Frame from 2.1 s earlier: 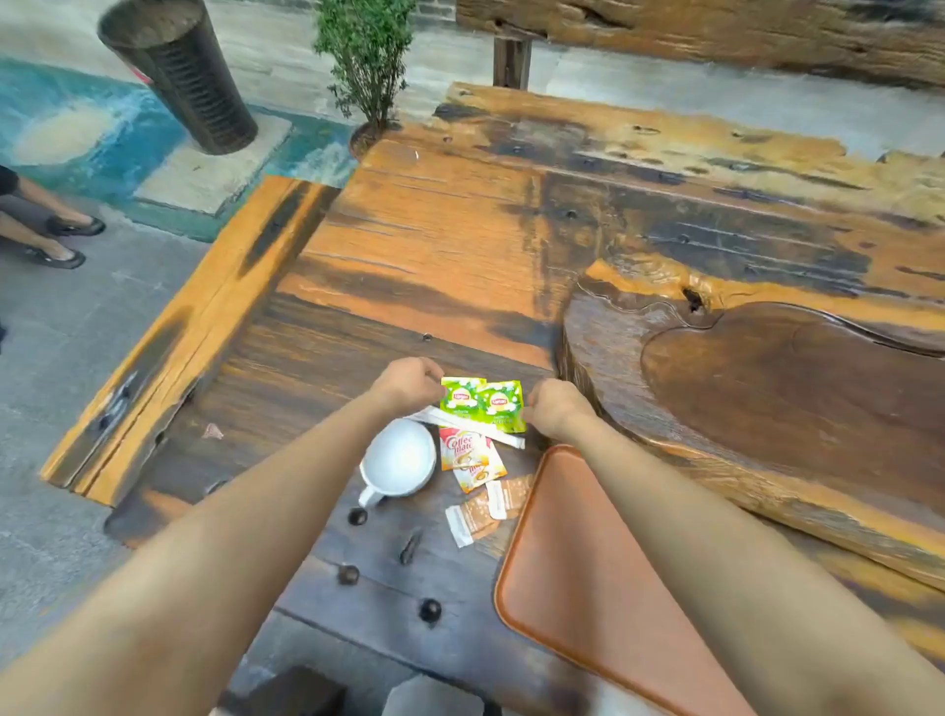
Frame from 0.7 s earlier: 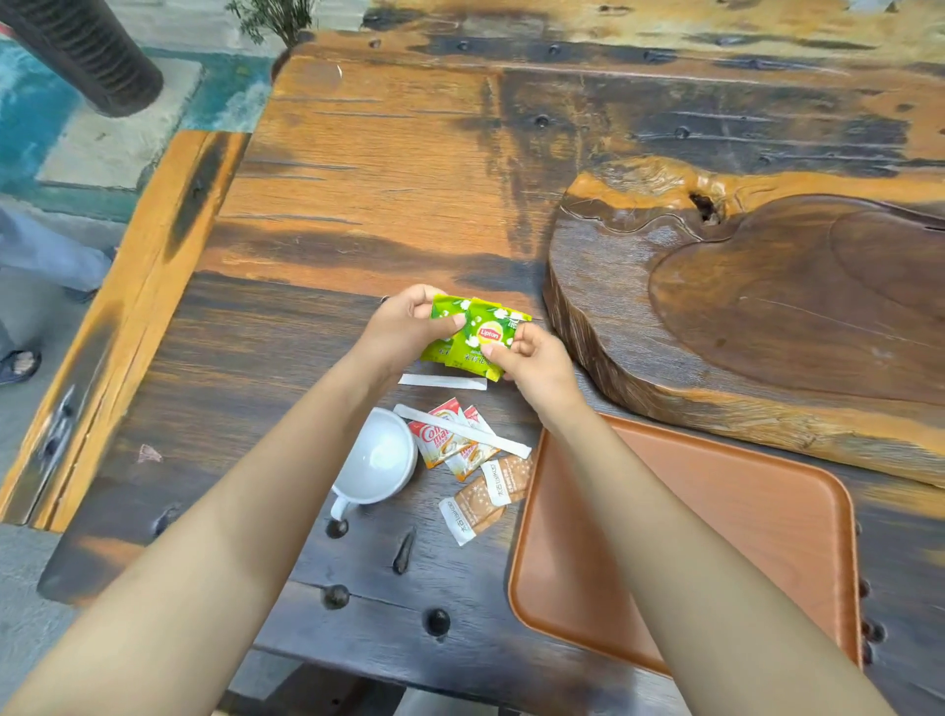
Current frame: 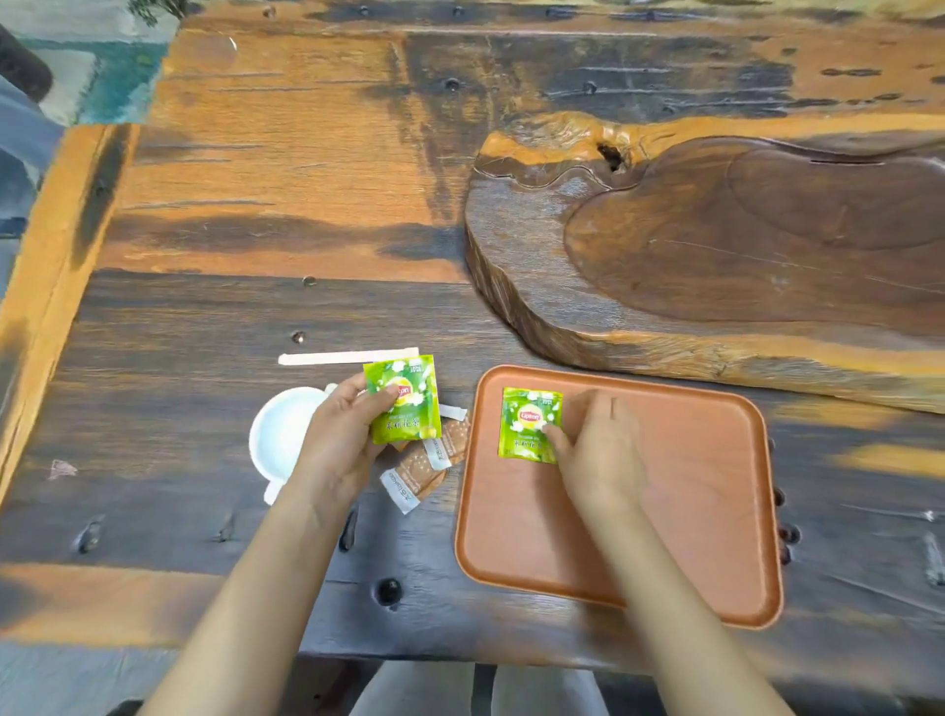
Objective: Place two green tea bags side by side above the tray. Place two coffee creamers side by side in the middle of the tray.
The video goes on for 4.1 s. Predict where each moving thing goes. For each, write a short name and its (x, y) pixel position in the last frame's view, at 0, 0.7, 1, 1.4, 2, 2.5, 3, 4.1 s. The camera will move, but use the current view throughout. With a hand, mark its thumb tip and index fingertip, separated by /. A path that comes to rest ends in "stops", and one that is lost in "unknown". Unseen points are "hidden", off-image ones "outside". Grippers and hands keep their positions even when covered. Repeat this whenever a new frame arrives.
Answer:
green Lipton tea bag: (402, 399) (463, 409) (517, 405) (591, 417) (579, 418) (582, 415) stops
Coffee-mate creamer packet: (409, 415) (409, 415) (409, 415) (409, 415) (409, 415) (409, 415) (409, 415) (396, 436)
left hand: (403, 389)/(403, 375) (460, 399)/(465, 382) (511, 402)/(513, 378) (531, 440)/(536, 410) (532, 442)/(530, 415) (533, 440)/(531, 413) (384, 370)/(373, 360) (371, 377)/(389, 382)
right hand: (548, 427)/(579, 405) (520, 430)/(528, 389) (529, 413)/(532, 387) (600, 422)/(603, 412) (569, 430)/(577, 400) (572, 427)/(582, 400) (432, 379)/(439, 374) (429, 398)/(429, 380)

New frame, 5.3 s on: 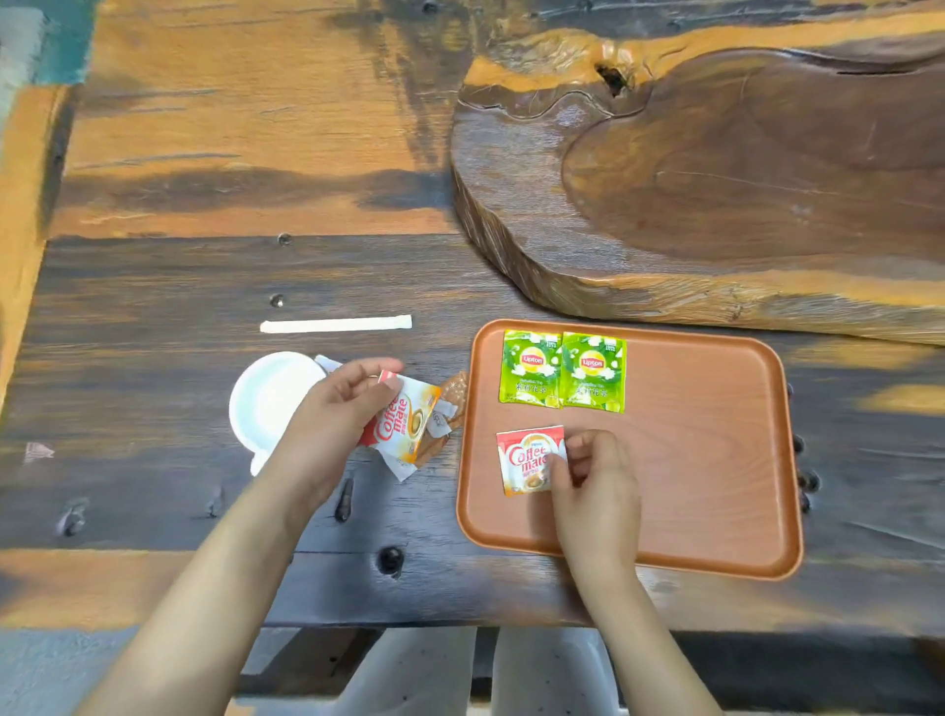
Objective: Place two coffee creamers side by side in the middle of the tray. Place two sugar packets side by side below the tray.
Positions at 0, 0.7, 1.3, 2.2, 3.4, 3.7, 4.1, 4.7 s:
Coffee-mate creamer packet: (402, 416) (434, 424) (505, 436) (593, 451) stops
brown sugar packet: (449, 402) (449, 402) (449, 402) (449, 402) (449, 402) (440, 415) (423, 382) (531, 507)
brown sugar packet: (409, 458) (409, 458) (409, 458) (409, 458) (420, 439) (409, 435) (396, 462) (385, 476)
left hand: (396, 378)/(407, 366) (438, 408)/(439, 377) (508, 425)/(519, 406) (530, 477)/(534, 447) (424, 454)/(413, 429) (416, 452)/(396, 418) (400, 459)/(399, 457) (383, 463)/(391, 460)
right hand: (555, 458)/(561, 448) (506, 471)/(514, 438) (519, 438)/(517, 421) (600, 461)/(611, 459) (494, 392)/(478, 380) (445, 367)/(426, 354) (436, 361)/(428, 359) (548, 500)/(542, 496)

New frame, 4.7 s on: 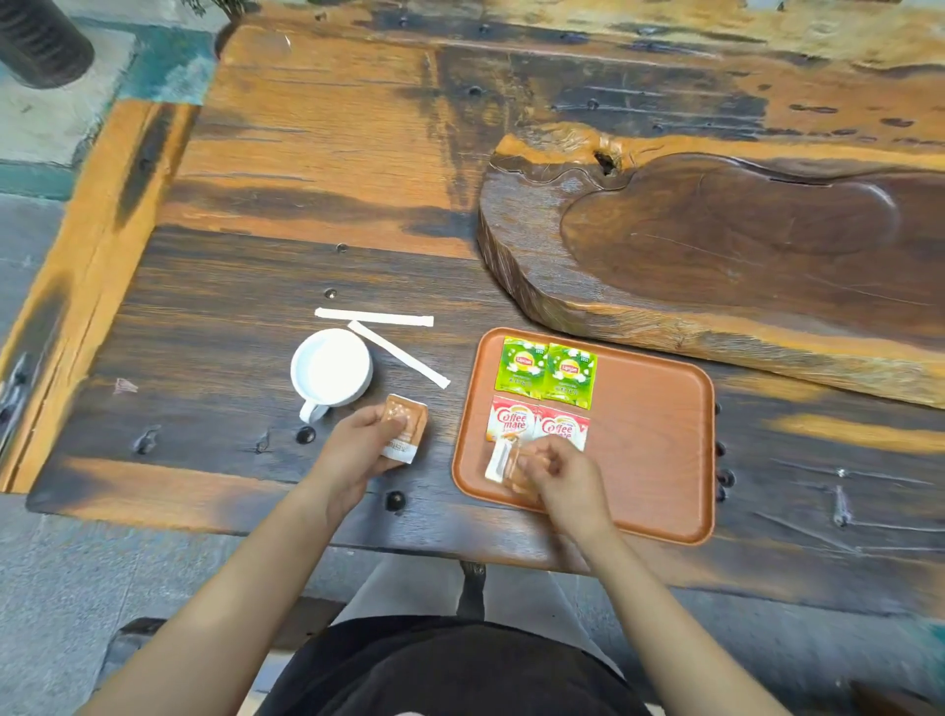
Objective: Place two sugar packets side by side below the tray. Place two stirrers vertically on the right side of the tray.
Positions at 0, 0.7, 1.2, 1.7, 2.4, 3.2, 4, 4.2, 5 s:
brown sugar packet: (511, 464) (502, 476) (494, 476) (495, 476) (500, 474) (506, 472) (507, 476) (508, 477) (494, 476)
brown sugar packet: (403, 428) (424, 451) (439, 463) (457, 459) (512, 467) (552, 480) (542, 485) (541, 484) (550, 484)
left hand: (404, 417)/(412, 413) (420, 441)/(430, 436) (433, 456)/(447, 450) (451, 452)/(464, 447) (515, 464)/(515, 445) (505, 482)/(510, 464) (499, 483)/(507, 469) (501, 483)/(507, 466) (403, 327)/(406, 308)
right hand: (524, 464)/(520, 458) (513, 483)/(502, 472) (509, 486)/(496, 471) (517, 484)/(500, 468) (519, 450)/(522, 449) (559, 477)/(561, 466) (545, 491)/(534, 470) (545, 492)/(532, 470) (433, 367)/(438, 348)

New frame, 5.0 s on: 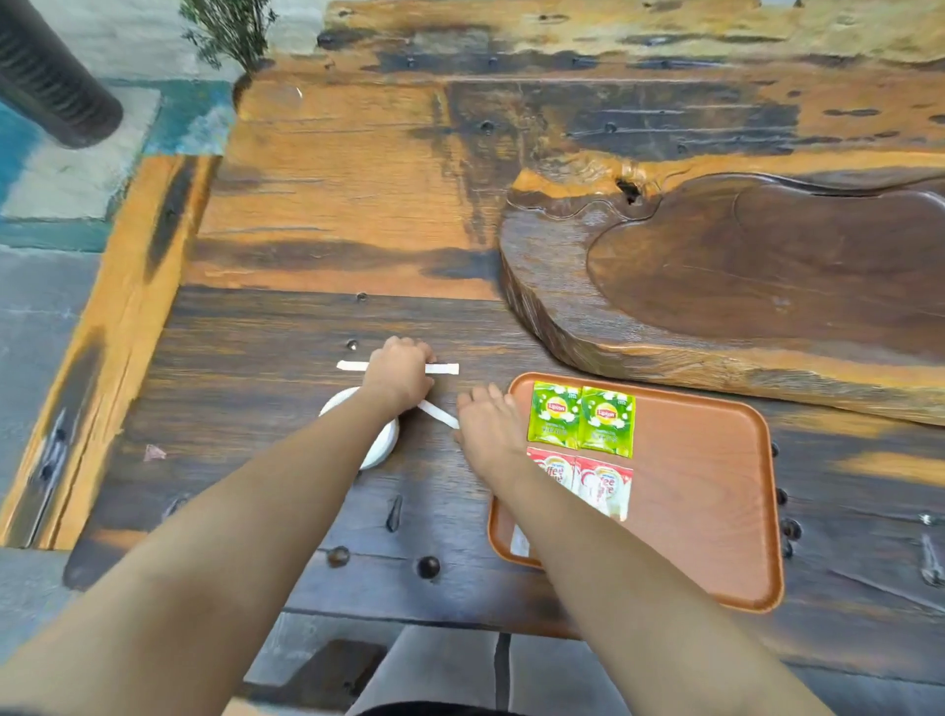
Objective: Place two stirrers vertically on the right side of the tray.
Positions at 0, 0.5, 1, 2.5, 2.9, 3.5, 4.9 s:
white wrapped stirrer: (436, 412) (429, 417) (465, 390) (681, 500) (718, 517) stops
white wrapped stirrer: (397, 366) (399, 369) (456, 295) (579, 481) (659, 496) (697, 505) (696, 499)
left hand: (427, 377)/(429, 356) (420, 360)/(428, 358) (447, 293)/(462, 280) (587, 447)/(581, 429) (667, 464)/(644, 438) (480, 476)/(465, 460) (485, 502)/(487, 484)
right hand: (461, 419)/(464, 396) (468, 419)/(467, 398) (496, 407)/(488, 407) (692, 519)/(696, 517) (678, 516)/(691, 524) (702, 514)/(714, 524) (727, 517)/(729, 512)

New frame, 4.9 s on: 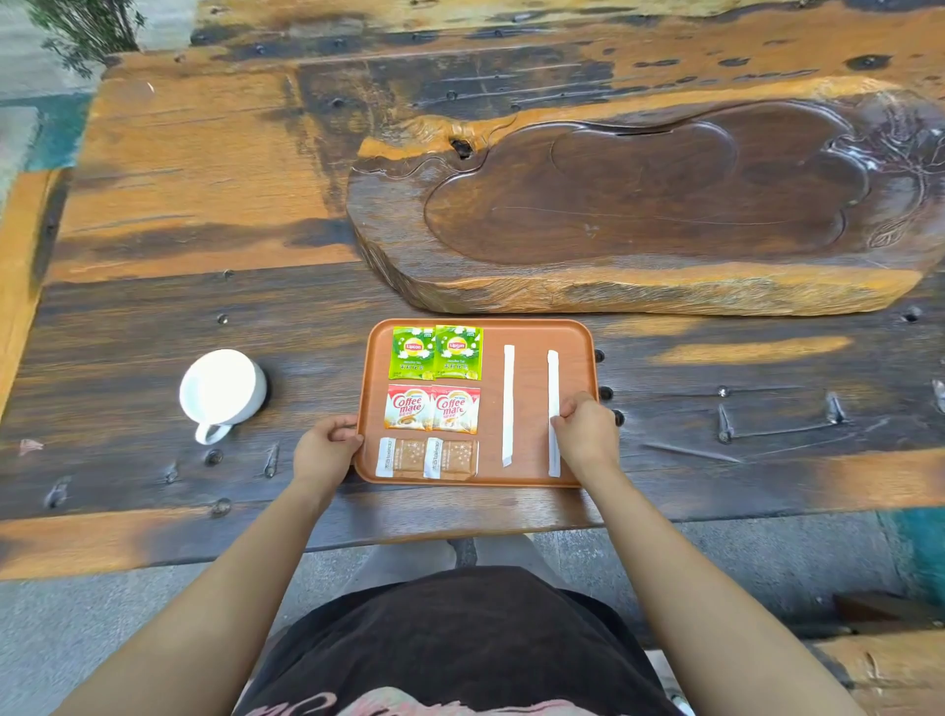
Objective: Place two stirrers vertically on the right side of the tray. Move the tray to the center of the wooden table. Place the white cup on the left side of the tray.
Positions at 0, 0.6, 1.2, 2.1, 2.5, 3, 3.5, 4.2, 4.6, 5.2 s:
white wrapped stirrer: (554, 413) (701, 196) stops
brown plastic tray: (478, 402) (478, 402) (478, 402) (618, 196) (625, 211) (622, 208) (623, 209) (634, 192) stops
white cup: (223, 388) (223, 388) (223, 388) (223, 388) (223, 388) (223, 388) (223, 388) (223, 388) (225, 390) (271, 361)
left hand: (356, 440)/(359, 425) (354, 437)/(366, 424) (369, 445)/(373, 427) (493, 221)/(498, 214) (516, 225)/(516, 216) (523, 220)/(519, 210) (516, 224)/(508, 215) (257, 450)/(266, 449) (201, 423)/(215, 423) (246, 398)/(262, 397)
right hand: (562, 417)/(566, 414) (601, 422)/(599, 411) (624, 408)/(620, 397) (744, 197)/(743, 193) (745, 204)/(742, 203) (746, 198)/(742, 196) (753, 191)/(754, 190) (418, 372)/(420, 345) (415, 396)/(422, 345) (424, 395)/(421, 345)

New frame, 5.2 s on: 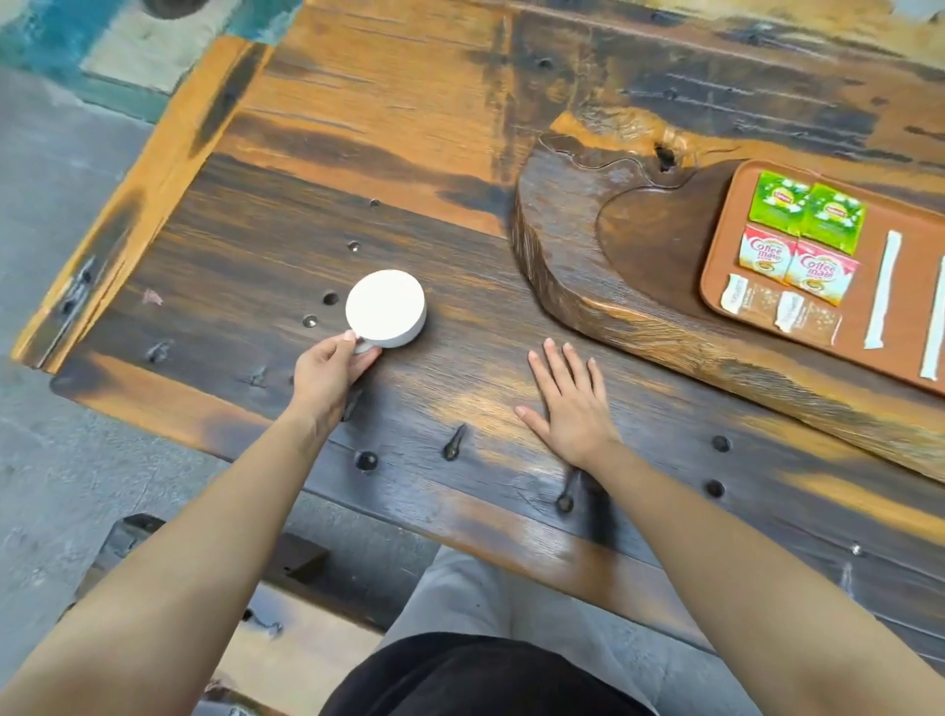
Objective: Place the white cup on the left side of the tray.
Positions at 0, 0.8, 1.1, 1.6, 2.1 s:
white cup: (387, 309) (647, 245) (660, 231) (654, 222) (655, 220)
left hand: (352, 336)/(365, 339) (607, 240)/(618, 252) (621, 222)/(630, 232) (623, 204)/(624, 214) (621, 191)/(615, 197)
right hand: (518, 404)/(535, 351) (632, 440)/(639, 392) stops

